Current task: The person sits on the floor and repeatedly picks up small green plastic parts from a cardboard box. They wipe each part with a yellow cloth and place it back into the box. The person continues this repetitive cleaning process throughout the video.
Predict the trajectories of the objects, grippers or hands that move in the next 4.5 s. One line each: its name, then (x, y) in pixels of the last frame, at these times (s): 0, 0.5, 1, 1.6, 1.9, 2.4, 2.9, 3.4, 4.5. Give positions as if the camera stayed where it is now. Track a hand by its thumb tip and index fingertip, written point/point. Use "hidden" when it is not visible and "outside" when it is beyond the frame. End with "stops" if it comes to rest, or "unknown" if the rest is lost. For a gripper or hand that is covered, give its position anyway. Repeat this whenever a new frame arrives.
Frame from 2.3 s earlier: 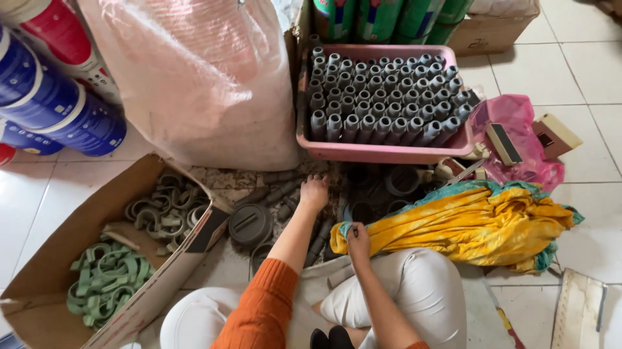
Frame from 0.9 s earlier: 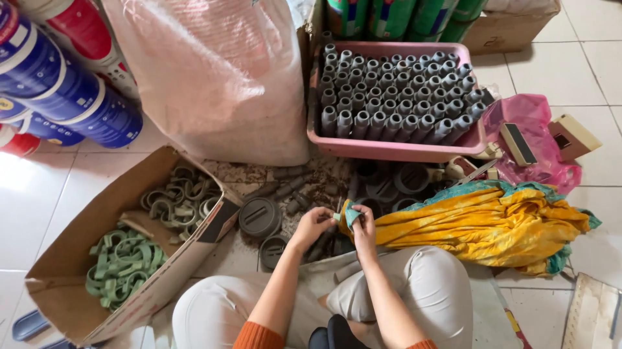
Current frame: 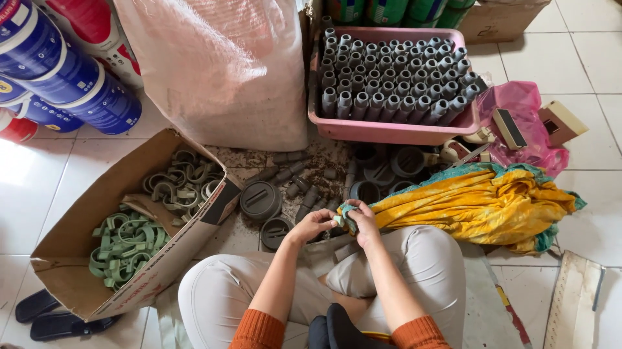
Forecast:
small green plastic pipe clip: (338, 221) (331, 210) (325, 212) (330, 209) (337, 211) (329, 212) (333, 210) (334, 212) (306, 191)
left hand: (338, 224)/(336, 220) (328, 207)/(331, 210) (325, 209)/(321, 211) (326, 215)/(325, 205) (333, 216)/(334, 205) (333, 220)/(328, 210) (335, 212)/(329, 206) (338, 217)/(333, 208) (310, 194)/(303, 187)
right hand: (345, 211)/(348, 199) (341, 210)/(332, 203) (338, 215)/(330, 211) (339, 217)/(336, 215) (343, 212)/(338, 210) (343, 215)/(334, 211) (344, 210)/(339, 211) (364, 203)/(360, 199) (365, 194)/(365, 189)

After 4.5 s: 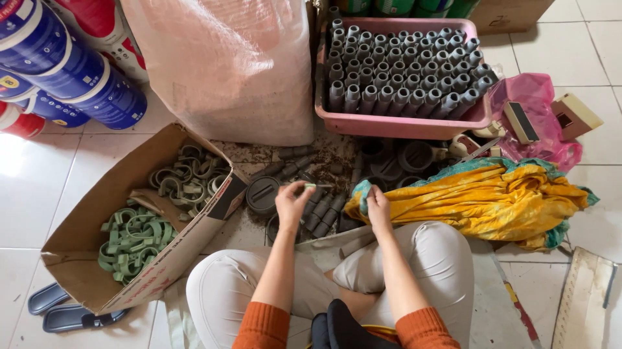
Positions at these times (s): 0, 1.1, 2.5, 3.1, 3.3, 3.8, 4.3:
small green plastic pipe clip: (309, 186) (334, 202) (336, 210) (346, 210) (342, 215) (347, 211) (338, 212)
left hand: (313, 190)/(305, 182) (338, 206)/(337, 195) (340, 218)/(337, 204) (349, 223)/(344, 209) (346, 218)/(341, 207) (350, 225)/(345, 211) (343, 218)/(342, 208)
right hand: (368, 189)/(368, 185) (356, 198)/(353, 187) (344, 211)/(347, 195) (358, 203)/(357, 199) (344, 209)/(346, 198) (357, 202)/(358, 199) (346, 211)/(347, 201)

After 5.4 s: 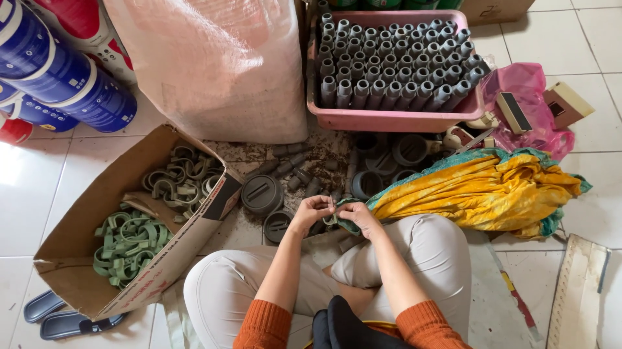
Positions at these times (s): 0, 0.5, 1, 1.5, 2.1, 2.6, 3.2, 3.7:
left hand: (337, 209)/(333, 200) (331, 201)/(332, 195) (337, 203)/(338, 198) (334, 201)/(333, 196) (328, 199)/(328, 195) stops
right hand: (336, 212)/(336, 209) (336, 207)/(338, 204) (336, 212)/(340, 209) (335, 213)/(339, 208) (333, 213)/(333, 207) (334, 214)/(333, 208) (334, 200)/(335, 193) (329, 208)/(329, 204)

